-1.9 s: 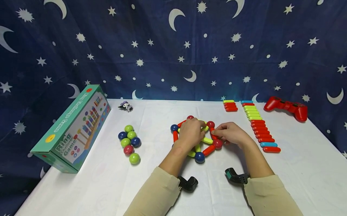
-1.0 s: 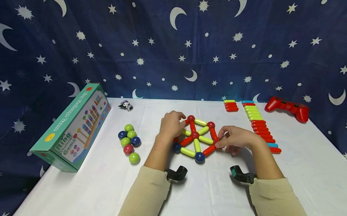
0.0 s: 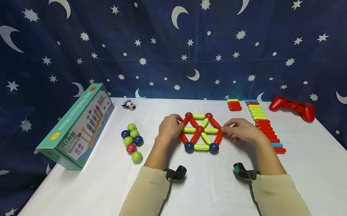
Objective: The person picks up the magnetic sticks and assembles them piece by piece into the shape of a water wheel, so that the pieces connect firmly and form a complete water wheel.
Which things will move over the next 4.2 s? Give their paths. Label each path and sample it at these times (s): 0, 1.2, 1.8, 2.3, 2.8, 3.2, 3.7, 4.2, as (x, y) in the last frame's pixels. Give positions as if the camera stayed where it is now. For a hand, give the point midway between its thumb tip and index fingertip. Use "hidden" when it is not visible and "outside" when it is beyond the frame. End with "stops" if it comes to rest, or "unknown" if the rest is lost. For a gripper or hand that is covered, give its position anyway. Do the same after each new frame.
red magnetic stick: (235, 109) (227, 112) (203, 121) stops
green magnetic ball: (137, 157) (137, 157) (137, 157) (137, 157) (137, 157) (138, 156) (150, 152) (188, 117)
left hand: (183, 123) (184, 122) (184, 123) (184, 122) (151, 138) (140, 155) (153, 153) (189, 118)
right hand: (224, 129) (225, 117) (203, 123) (201, 124) stops

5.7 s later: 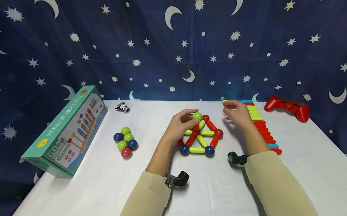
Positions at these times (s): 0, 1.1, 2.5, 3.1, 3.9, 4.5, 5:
red magnetic stick: hidden (223, 111) (209, 117) stops
red magnetic stick: hidden hidden (227, 105) (227, 111) (221, 115) (220, 125) (220, 126)
right hand: (225, 106) (223, 114) (228, 109) (229, 113) (221, 116) (220, 126) (222, 127)

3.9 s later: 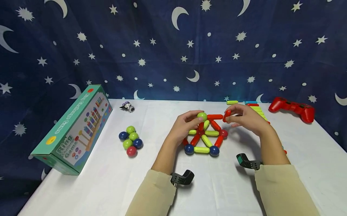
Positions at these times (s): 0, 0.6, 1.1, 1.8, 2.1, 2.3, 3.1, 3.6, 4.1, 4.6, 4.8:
red magnetic stick: (227, 115) (225, 125) stops
red magnetic ball: (132, 151) (132, 151) (132, 151) (132, 151) (132, 151) (132, 151) (132, 151) (132, 151) (134, 151) (142, 139) (157, 124)
left hand: (205, 115) (204, 115) (204, 115) (196, 115) (203, 116) (203, 116) (180, 119) (133, 143) (135, 153) (145, 139) (162, 125)
right hand: (226, 116) (225, 126) (226, 128) stops

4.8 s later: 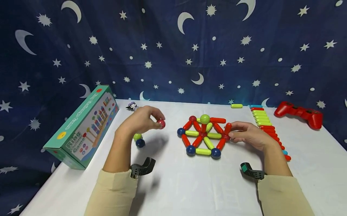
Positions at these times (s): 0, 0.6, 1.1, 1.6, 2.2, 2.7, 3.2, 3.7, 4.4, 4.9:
red magnetic stick: (217, 121) (217, 121) (217, 121) (217, 121) (217, 121) (217, 119) (215, 115) (215, 114) (211, 107) (210, 107)
red magnetic stick: (228, 128) (228, 129) (228, 129) (227, 130) (228, 130) (227, 128) (223, 121) (222, 120) (214, 110) (212, 110)
red magnetic ball: (160, 124) (214, 99) (232, 120) (230, 121) (230, 122) (230, 119) (226, 112) (224, 111) (215, 101) (213, 101)
left hand: (165, 126) (219, 99) (237, 121) (232, 121) (202, 112) (191, 121) (188, 120) (187, 120) (185, 124) (187, 125)
right hand: (229, 132) (228, 132) (228, 132) (227, 133) (227, 136) (228, 132) (227, 130) (225, 138) (226, 126) (227, 123)

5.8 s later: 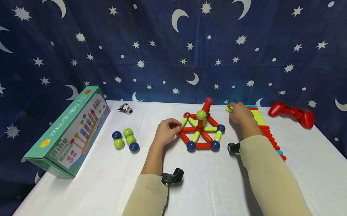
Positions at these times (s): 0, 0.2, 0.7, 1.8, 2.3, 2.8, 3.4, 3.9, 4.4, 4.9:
lime green magnetic stick: (229, 110) (227, 114) (219, 113) (215, 114) stops
red magnetic stick: (284, 158) (284, 158) (284, 158) (284, 158) (284, 158) (278, 159) (272, 164) (252, 153) (230, 123) (225, 122)
right hand: (231, 112) (229, 113) (221, 111) (239, 120) (270, 144) (281, 159) (273, 164) (250, 152) (229, 123) (224, 122)

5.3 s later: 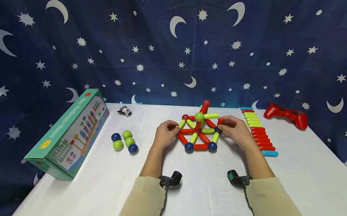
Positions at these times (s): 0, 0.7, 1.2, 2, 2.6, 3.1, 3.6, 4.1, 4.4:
blue magnetic ball: (133, 149) (133, 149) (136, 148) (176, 140) (218, 108) (223, 113) stops
left hand: (180, 127) (153, 131) (139, 147) (180, 139) (223, 108) (228, 114) (227, 116) (196, 104) (180, 117)

